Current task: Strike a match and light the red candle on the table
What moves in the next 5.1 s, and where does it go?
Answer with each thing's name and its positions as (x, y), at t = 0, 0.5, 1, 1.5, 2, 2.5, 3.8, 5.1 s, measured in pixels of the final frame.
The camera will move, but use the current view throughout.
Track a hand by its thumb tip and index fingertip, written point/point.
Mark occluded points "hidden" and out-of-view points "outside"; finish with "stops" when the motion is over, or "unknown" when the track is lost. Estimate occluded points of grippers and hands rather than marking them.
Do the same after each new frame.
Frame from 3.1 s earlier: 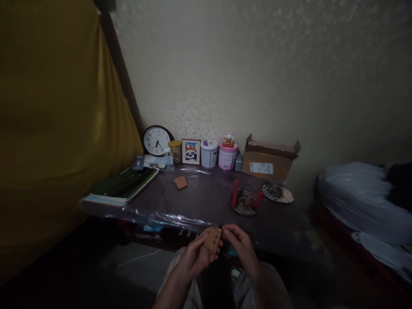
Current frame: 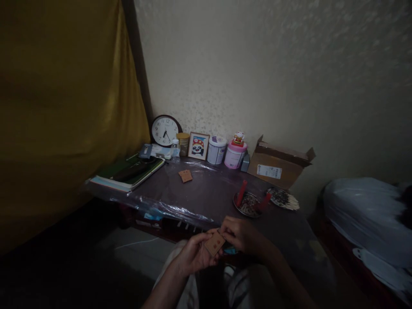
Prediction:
small brown matchbox: (214, 244) (215, 244) (215, 243) (215, 244) (215, 241) (215, 235) stops
left hand: (211, 236)/(220, 236) (211, 235)/(221, 235) (211, 236)/(223, 234) (211, 237)/(221, 228) (210, 236)/(217, 224) (209, 231)/(212, 216) (210, 233)/(214, 218) (211, 232)/(217, 223)
right hand: (224, 233)/(221, 237) (225, 234)/(223, 237) (228, 232)/(224, 233) (224, 230)/(226, 232) (236, 218)/(240, 221) (226, 230)/(224, 223) (218, 250)/(219, 220) (218, 246)/(220, 223)

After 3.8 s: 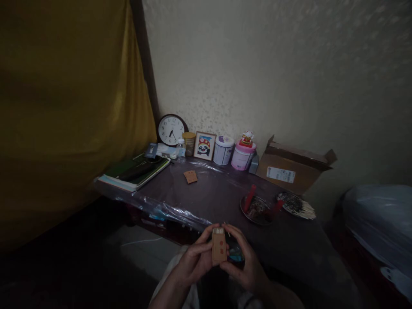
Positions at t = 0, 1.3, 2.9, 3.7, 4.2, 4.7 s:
small brown matchbox: (220, 246) (220, 247) (218, 250) (222, 242) (226, 239) (226, 240)
left hand: (214, 243)/(219, 226) (216, 241)/(222, 232) (213, 252)/(217, 243) (218, 247)/(220, 235) (219, 245)/(221, 237) (220, 246)/(222, 238)
right hand: (222, 262)/(225, 228) (223, 257)/(225, 231) (258, 255)/(251, 243) (248, 244)/(242, 240) (241, 247)/(235, 243) (240, 248)/(235, 242)

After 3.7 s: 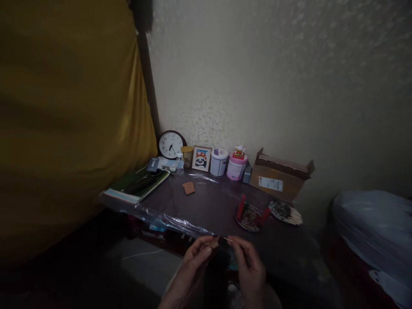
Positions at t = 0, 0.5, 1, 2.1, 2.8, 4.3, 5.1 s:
wooden matchstick: (225, 239) (224, 243) (223, 242) (223, 239) (230, 244) (242, 227) (250, 222)
left hand: (209, 248)/(212, 238) (211, 247)/(213, 241) (211, 247)/(213, 241) (211, 245)/(212, 239) (211, 239)/(211, 234) (210, 243)/(210, 237) (208, 245)/(207, 240)
right hand: (235, 244)/(230, 242) (230, 248)/(224, 244) (229, 248)/(224, 244) (229, 246)/(225, 242) (235, 246)/(229, 241) (255, 232)/(256, 223) (258, 225)/(255, 227)

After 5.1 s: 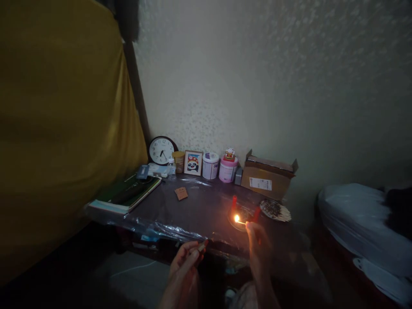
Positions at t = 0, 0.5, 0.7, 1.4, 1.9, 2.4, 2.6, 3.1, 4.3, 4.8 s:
small brown matchbox: (202, 246) (202, 247) (201, 247) (201, 247) (200, 248) (199, 248) (199, 247) (201, 251) (202, 255) (201, 255)
wooden matchstick: (241, 222) (242, 220) (242, 220) (243, 216) (245, 210) (245, 206) (245, 204) (248, 194) (243, 197) (241, 197)
right hand: (249, 225)/(246, 227) (249, 224)/(246, 225) (249, 222)/(246, 225) (250, 217)/(248, 221) (250, 215)/(252, 215) (251, 213)/(252, 212) (250, 209)/(252, 209) (253, 197)/(253, 200) (249, 200)/(248, 201) (246, 199)/(244, 201)

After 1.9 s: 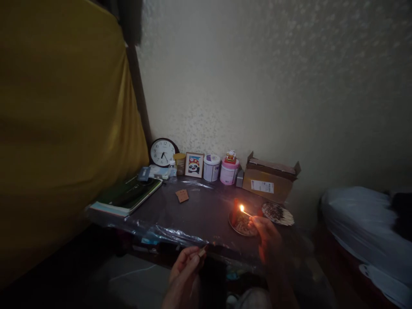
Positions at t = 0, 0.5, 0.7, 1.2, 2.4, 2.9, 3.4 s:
wooden matchstick: (247, 214) (247, 210) (247, 207) (250, 197) (245, 200) (243, 200) (242, 200)
right hand: (252, 219)/(254, 219) (253, 217)/(254, 216) (252, 213)/(254, 212) (255, 201)/(255, 203) (251, 203)/(250, 204) (248, 203)/(246, 204) (246, 202)/(245, 204)

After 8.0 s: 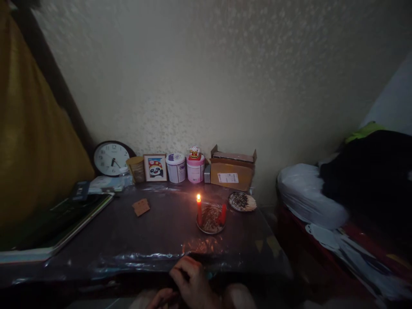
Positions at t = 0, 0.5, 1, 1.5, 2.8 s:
right hand: (176, 270)/(174, 281) (168, 292)/(166, 290) (169, 297)/(167, 284) (168, 298)/(165, 289) (165, 294)/(167, 285)

